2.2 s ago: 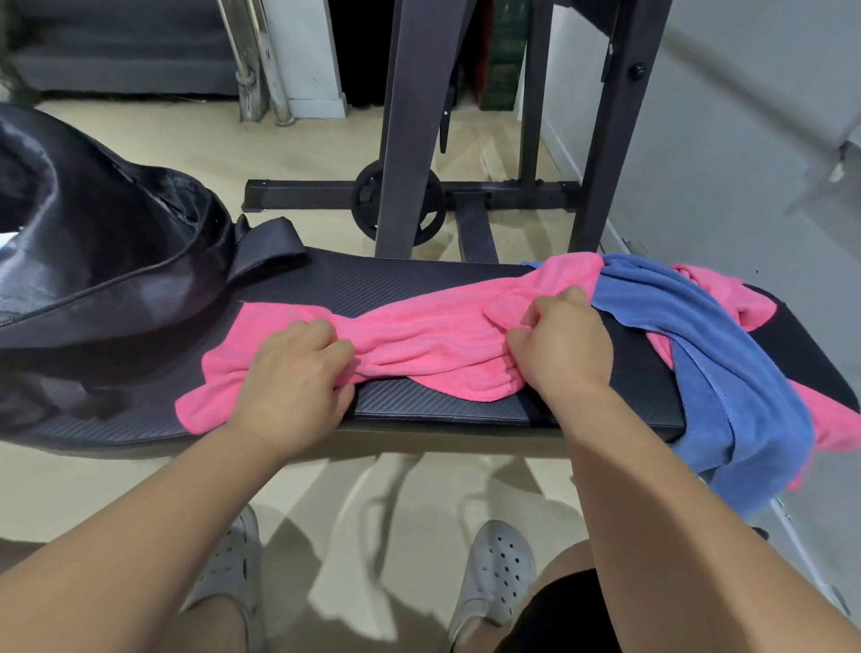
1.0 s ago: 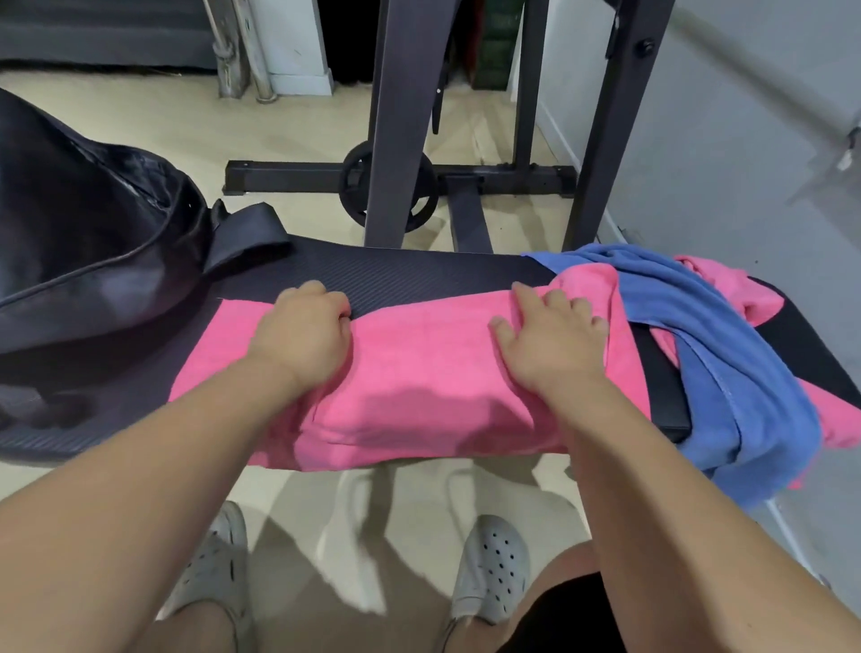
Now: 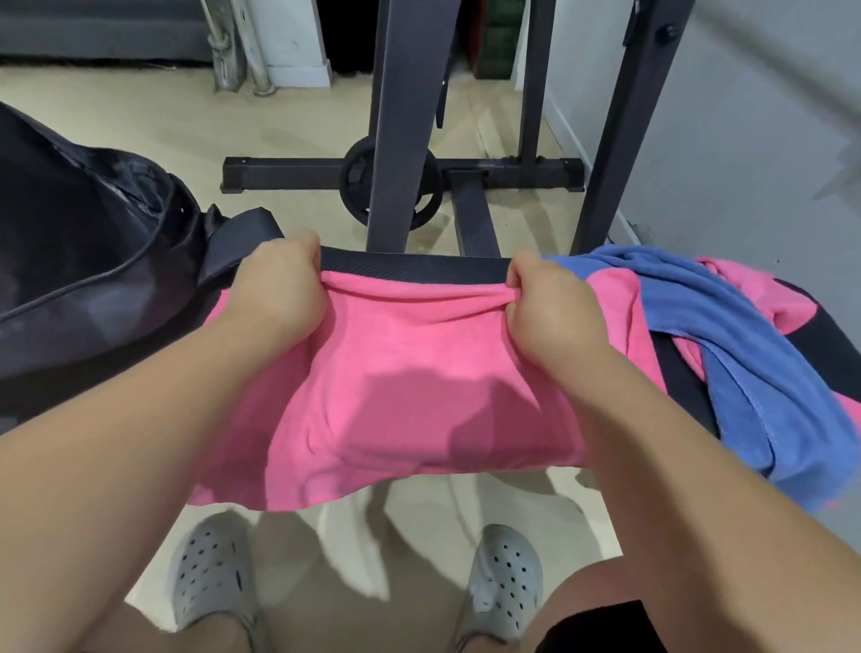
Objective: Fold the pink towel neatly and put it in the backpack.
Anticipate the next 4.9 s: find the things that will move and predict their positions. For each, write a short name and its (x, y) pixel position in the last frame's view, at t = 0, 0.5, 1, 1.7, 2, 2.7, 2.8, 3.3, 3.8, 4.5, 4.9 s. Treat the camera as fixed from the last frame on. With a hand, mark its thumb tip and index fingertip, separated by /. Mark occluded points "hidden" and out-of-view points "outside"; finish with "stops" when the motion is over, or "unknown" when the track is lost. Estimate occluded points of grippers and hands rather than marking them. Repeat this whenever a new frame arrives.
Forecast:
pink towel: (424, 380) (444, 378) (405, 364) (426, 369) (425, 368) (415, 356) (412, 350) (417, 371) (460, 335) (442, 342) (463, 355)
left hand: (292, 278)/(307, 272) (454, 326)/(428, 302) (599, 398)/(576, 385) (664, 412)/(664, 405) (666, 394)/(660, 399) (597, 396)/(589, 330) (594, 394)/(585, 330) (329, 344)/(301, 322) (259, 385)/(221, 359) (252, 412)/(202, 386) (252, 416)/(188, 415)
right hand: (534, 303)/(520, 290) (543, 315)/(554, 282) (598, 321)/(602, 306) (664, 281)/(667, 316) (641, 302)/(653, 324) (617, 288)/(665, 252) (602, 285)/(643, 246) (422, 331)/(434, 296) (305, 320)/(313, 283) (248, 317)/(276, 312) (291, 320)/(293, 325)

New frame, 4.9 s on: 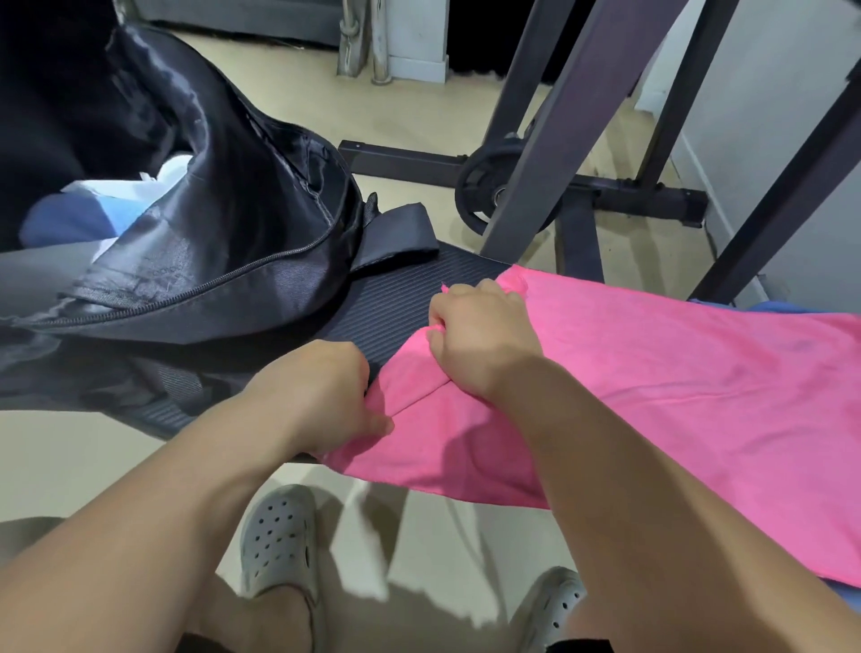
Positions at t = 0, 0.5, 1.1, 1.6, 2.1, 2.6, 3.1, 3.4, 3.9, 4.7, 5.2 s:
pink towel: (632, 404) (626, 383) (677, 426) (678, 433) (646, 442) (584, 428) (579, 448) (593, 462) (624, 409) (611, 429) (564, 451)
left hand: (393, 418)/(340, 405) (360, 348)/(335, 336) (576, 436)/(574, 407) (564, 393)/(531, 363) (549, 462)/(503, 336) (502, 458)/(456, 367) (513, 506)/(517, 457) (538, 509)/(529, 491) (574, 448)/(557, 452) (494, 402)/(446, 404) (447, 427)/(427, 428)
right hand: (436, 324)/(436, 329) (419, 228)/(413, 207) (657, 258)/(620, 259) (630, 313)/(632, 296) (557, 348)/(593, 287) (501, 326)/(520, 285) (515, 361)/(539, 292) (528, 372)/(538, 310) (553, 265)/(547, 244) (562, 338)/(572, 299) (513, 370)/(543, 338)

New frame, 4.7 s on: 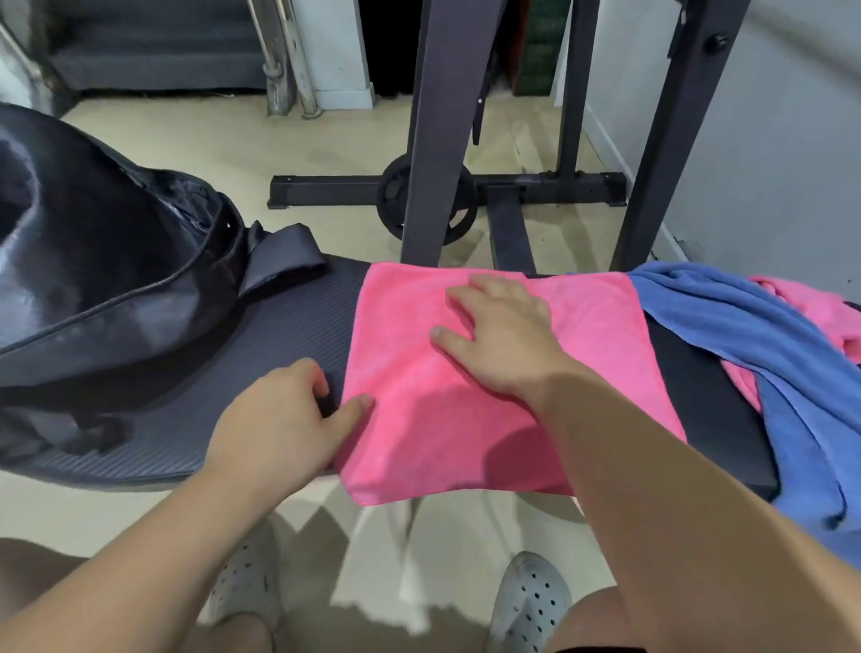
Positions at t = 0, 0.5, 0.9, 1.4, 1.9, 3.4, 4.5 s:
pink towel: (487, 401) (442, 428) (433, 429) (437, 432) (386, 410) (446, 380) (446, 383)
left hand: (369, 393)/(324, 403) (318, 423)/(298, 426) (286, 429)/(287, 409) (301, 421)/(257, 422) (252, 319)/(243, 318) (384, 286)/(377, 280) (336, 331)/(342, 327)
right hand: (433, 325)/(448, 289) (393, 362)/(427, 328) (405, 327)/(354, 292) (421, 312)/(408, 307) (510, 263)/(509, 274) (534, 280)/(551, 261) (560, 356)/(543, 349)

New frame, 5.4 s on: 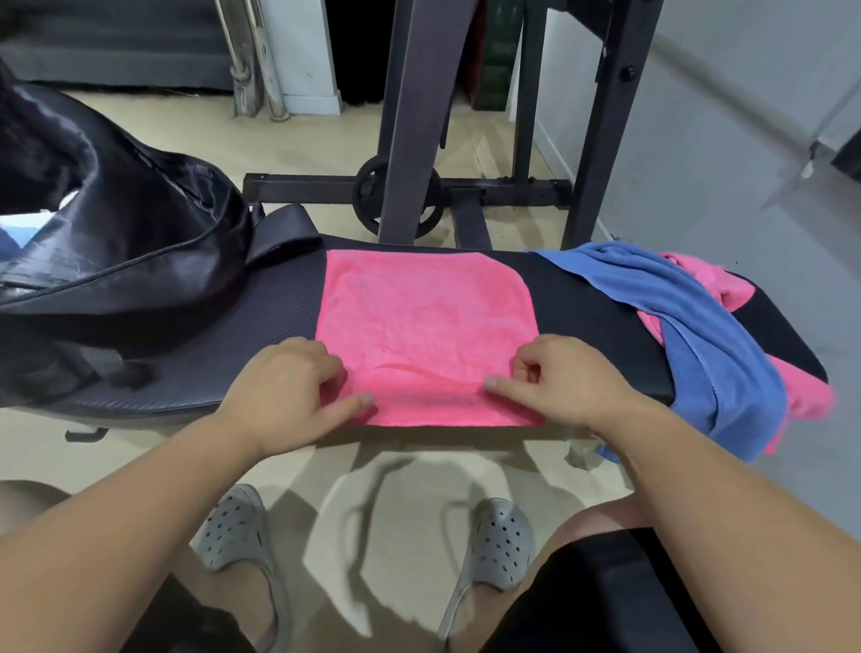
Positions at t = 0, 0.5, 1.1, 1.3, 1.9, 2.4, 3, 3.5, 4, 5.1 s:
pink towel: (425, 339) (433, 341) (435, 339) (434, 339) (465, 353) (458, 355) (434, 343) (429, 335) (435, 338) (424, 317)
left hand: (365, 401)/(321, 401) (409, 321)/(394, 286) (413, 322)/(395, 277) (414, 321)/(396, 283) (467, 322)/(450, 277) (469, 321)/(452, 277) (447, 285)/(429, 263) (422, 312)/(385, 281) (433, 316)/(427, 275) (423, 332)/(399, 290)
right hand: (486, 383)/(527, 390) (500, 259)/(503, 271) (517, 281)/(506, 282) (511, 277)/(495, 264) (482, 288)/(480, 280) (522, 253)/(519, 244) (447, 294)/(474, 303) (432, 313)/(446, 272) (436, 311)/(466, 294) (432, 318)/(444, 273)

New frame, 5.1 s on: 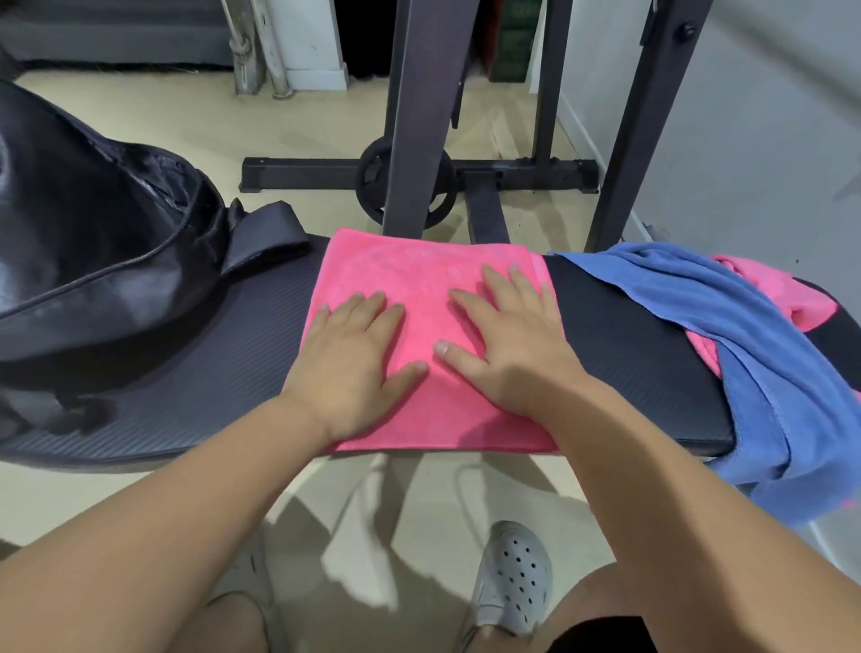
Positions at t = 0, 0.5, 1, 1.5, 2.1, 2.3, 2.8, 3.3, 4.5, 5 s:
pink towel: (428, 341) (428, 339) (430, 334) (445, 352) (445, 325) (443, 326) (431, 323) (426, 323) (483, 324) (472, 325)
left hand: (425, 363)/(399, 305) (332, 438)/(387, 369) (313, 406)/(334, 407) (342, 301)/(318, 326) (359, 258)/(346, 278) (362, 261)/(340, 251) (358, 316)/(314, 309) (344, 322)/(322, 331) (477, 309)/(469, 304) (492, 371)/(453, 310)
right hand: (437, 344)/(452, 286) (483, 449)/(443, 358) (524, 409)/(531, 409) (544, 317)/(543, 320) (530, 272)/(533, 279) (528, 272)/(539, 262) (408, 334)/(435, 281) (409, 338)/(436, 283) (505, 278)/(497, 302) (491, 313)/(498, 276)

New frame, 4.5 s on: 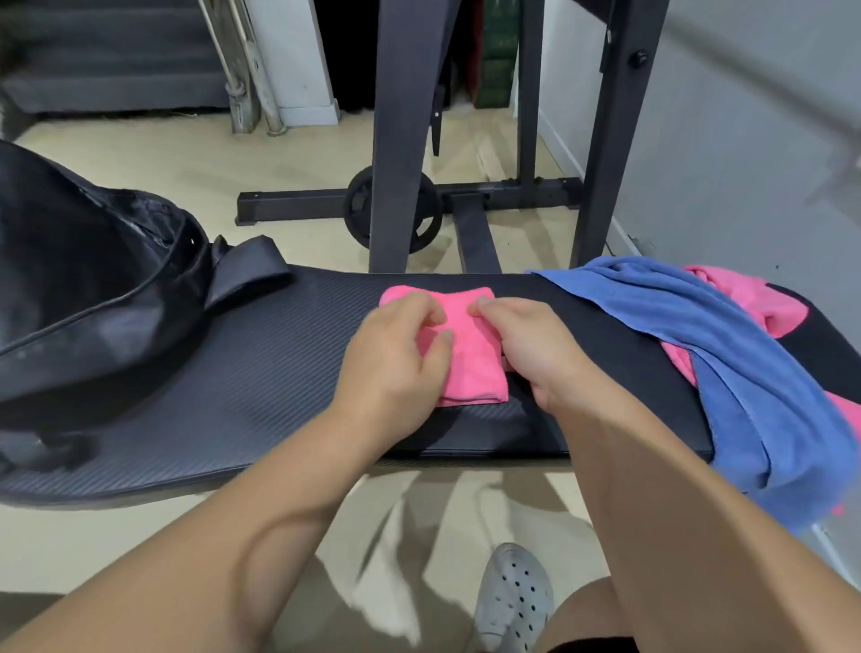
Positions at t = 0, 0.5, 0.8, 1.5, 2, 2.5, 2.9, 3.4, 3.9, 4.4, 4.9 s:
pink towel: (455, 346) (448, 347) (429, 349) (404, 374) (403, 375) (399, 369) (387, 380) (387, 382) (396, 374) (385, 382) (233, 305)
left hand: (445, 332)/(438, 327) (467, 392)/(429, 333) (444, 378)/(424, 336) (380, 397)/(359, 313) (365, 383)/(352, 338) (348, 368)/(356, 334) (382, 455)/(366, 352) (381, 447)/(363, 356) (387, 377)/(374, 323) (380, 406)/(354, 372) (227, 350)/(221, 301)
right hand: (475, 300)/(472, 323) (466, 335)/(472, 298) (439, 344)/(446, 312) (426, 367)/(431, 287) (434, 368)/(436, 334) (449, 363)/(436, 351) (392, 413)/(422, 399) (413, 370)/(415, 323) (401, 360)/(417, 315) (385, 397)/(416, 360) (255, 277)/(270, 203)

